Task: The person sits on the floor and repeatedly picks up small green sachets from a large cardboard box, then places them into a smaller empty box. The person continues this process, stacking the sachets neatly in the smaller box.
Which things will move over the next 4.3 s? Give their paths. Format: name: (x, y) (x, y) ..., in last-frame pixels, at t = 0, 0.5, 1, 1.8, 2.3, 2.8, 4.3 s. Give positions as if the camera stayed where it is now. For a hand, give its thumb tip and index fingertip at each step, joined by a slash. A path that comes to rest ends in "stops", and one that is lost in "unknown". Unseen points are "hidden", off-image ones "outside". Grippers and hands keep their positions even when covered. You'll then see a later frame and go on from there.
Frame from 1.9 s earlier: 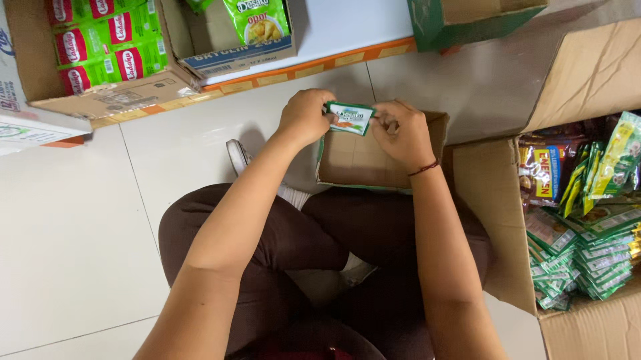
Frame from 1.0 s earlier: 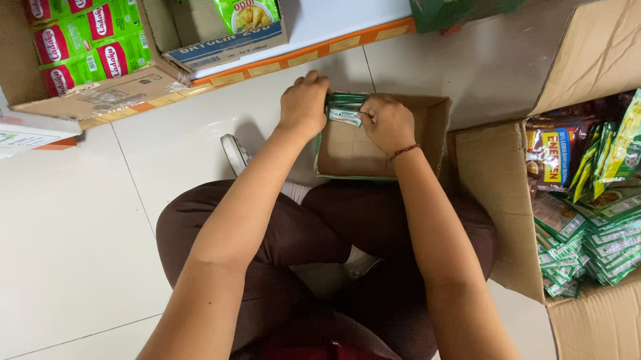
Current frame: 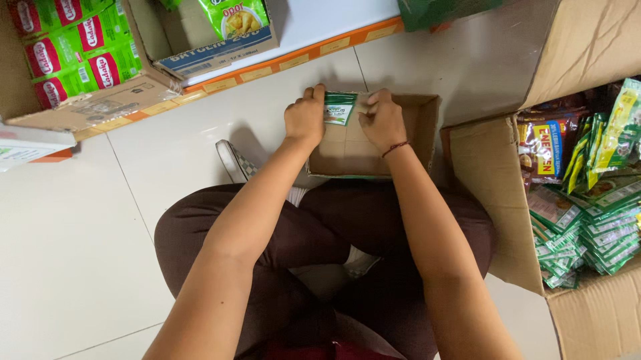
green and white sachet: hidden hidden (550, 209) (629, 237) (382, 121) (343, 114) (338, 116)
left hand: (316, 115)/(320, 88) (324, 120)/(324, 91) (334, 125)/(334, 92) (344, 122)/(327, 73) (341, 81)/(350, 118) (328, 111)/(326, 104) (319, 116)/(324, 95)
right hand: (361, 116)/(371, 103) (428, 123)/(442, 119) (561, 207)/(575, 236) (635, 254)/outside (399, 129)/(403, 129) (368, 125)/(378, 108) (348, 120)/(353, 114)

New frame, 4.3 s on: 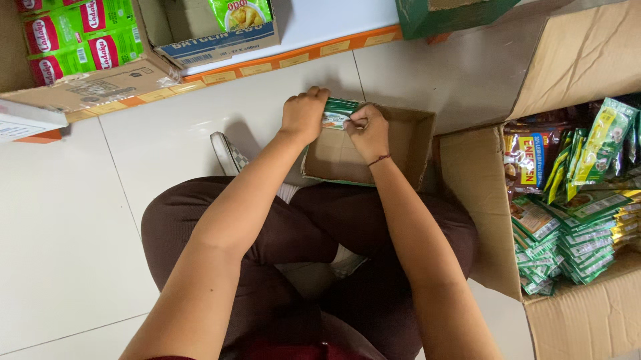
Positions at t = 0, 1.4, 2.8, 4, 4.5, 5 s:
green and white sachet: (338, 118) (365, 121) hidden hidden hidden hidden
green and white sachet: hidden (573, 214) (364, 133) (335, 125) stops
left hand: (319, 117)/(325, 97) (359, 106)/(361, 89) (354, 127)/(358, 98) (322, 125)/(325, 107) (313, 132)/(320, 89) (316, 128)/(322, 101)
right hand: (347, 123)/(352, 117) (583, 215)/(586, 226) (381, 149)/(380, 151) (347, 127)/(349, 122) (344, 126)/(350, 123) (362, 118)/(371, 115)

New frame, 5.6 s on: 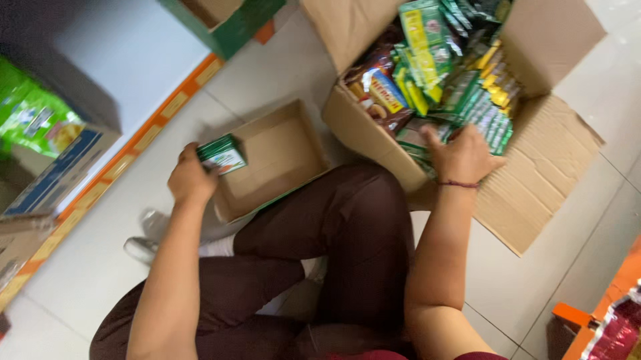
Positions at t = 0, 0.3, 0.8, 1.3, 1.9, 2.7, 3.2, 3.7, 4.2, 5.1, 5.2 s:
green and white sachet: (419, 135) (436, 143) (387, 152) (190, 152) (219, 155) (224, 163) stops
green and white sachet: hidden hidden hidden hidden (410, 140) (410, 140) (410, 140) (419, 142) (427, 143) (244, 117) (224, 107)
left hand: (219, 169)/(196, 146) (227, 171)/(189, 143) (202, 166)/(192, 153) (182, 153)/(172, 143) (209, 164)/(205, 156) (201, 175)/(191, 149) (201, 175)/(195, 154) (211, 169)/(194, 149) (209, 170)/(192, 149) (208, 166)/(193, 151) (205, 165)/(193, 153)
right hand: (425, 131)/(452, 143) (435, 150)/(457, 159) (384, 152)/(383, 141) (208, 187)/(191, 175) (236, 147)/(230, 141) (236, 162)/(239, 156) (244, 150)/(243, 143) (393, 125)/(402, 125) (434, 148)/(455, 153) (267, 114)/(282, 103) (232, 119)/(244, 89)

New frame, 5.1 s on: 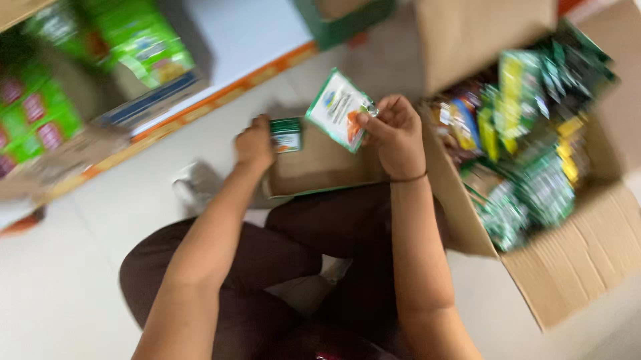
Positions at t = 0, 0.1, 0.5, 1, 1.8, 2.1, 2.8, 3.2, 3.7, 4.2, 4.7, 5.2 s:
green and white sachet: (340, 110) (323, 95) (306, 146) (292, 145) (287, 137) (289, 139) (289, 139) (289, 139) (289, 139) (289, 139) hidden hidden
green and white sachet: hidden hidden hidden (486, 181) (486, 181) (486, 181) (486, 181) (500, 201) (415, 179) (314, 121) (306, 146) (292, 139)
left hand: (272, 142)/(265, 124) (270, 140)/(265, 126) (267, 147)/(267, 123) (260, 148)/(255, 114) (278, 144)/(267, 115) (277, 142)/(269, 115) (279, 141)/(270, 116) (276, 145)/(271, 119) (281, 143)/(273, 117) (281, 149)/(269, 117) stops
right hand: (363, 114)/(378, 109) (327, 108)/(344, 85) (315, 147)/(317, 134) (302, 151)/(304, 141) (291, 144)/(301, 140) (301, 150)/(311, 147) (480, 184)/(518, 201) (506, 213)/(524, 219) (446, 189)/(446, 179) (315, 126)/(323, 112) (314, 155)/(318, 140) (295, 146)/(303, 141)

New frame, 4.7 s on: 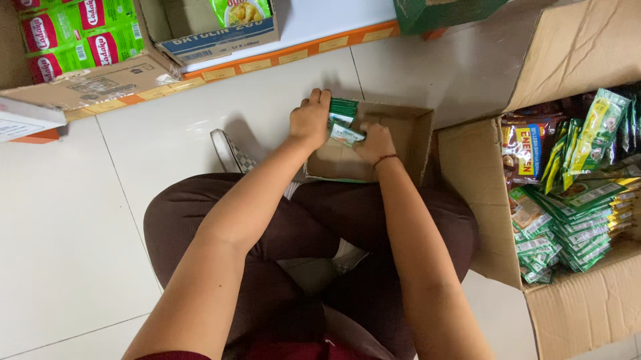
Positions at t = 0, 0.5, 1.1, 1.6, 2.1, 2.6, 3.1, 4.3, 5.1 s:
green and white sachet: (347, 133) (339, 124) (339, 121) (337, 119) (337, 119) (337, 119) (337, 119) hidden hidden
green and white sachet: (529, 213) (529, 213) (529, 213) (529, 213) (529, 213) (544, 235) (452, 152) (337, 123) (331, 120)
right hand: (353, 145)/(360, 130) (340, 131)/(349, 129) (343, 138)/(350, 140) (341, 146)/(351, 140) (535, 208)/(558, 231) (535, 240)/(555, 258) (470, 177)/(465, 156) (341, 128)/(346, 119) (330, 135)/(341, 132)

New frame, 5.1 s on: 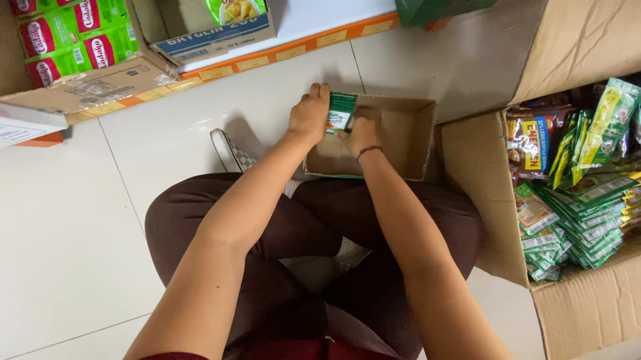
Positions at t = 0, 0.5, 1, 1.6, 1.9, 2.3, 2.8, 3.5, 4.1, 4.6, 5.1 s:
green and white sachet: (533, 209) (533, 209) (534, 212) (536, 215) (576, 215) (420, 98) (380, 97) (377, 112) (341, 123) (335, 115) (333, 117)
left hand: (321, 128)/(324, 88) (322, 126)/(324, 88) (332, 122)/(329, 91) (333, 121)/(335, 88) (329, 121)/(328, 86) (321, 120)/(324, 86) (317, 124)/(322, 85) stops
right hand: (338, 136)/(349, 132) (345, 145)/(355, 143) (539, 193)/(551, 203) (535, 221)/(561, 232) (573, 228)/(570, 257) (436, 115)/(452, 142) (388, 103)/(395, 90) (386, 119)/(391, 107) (345, 128)/(355, 115) (331, 130)/(348, 130) (342, 134)/(349, 135)

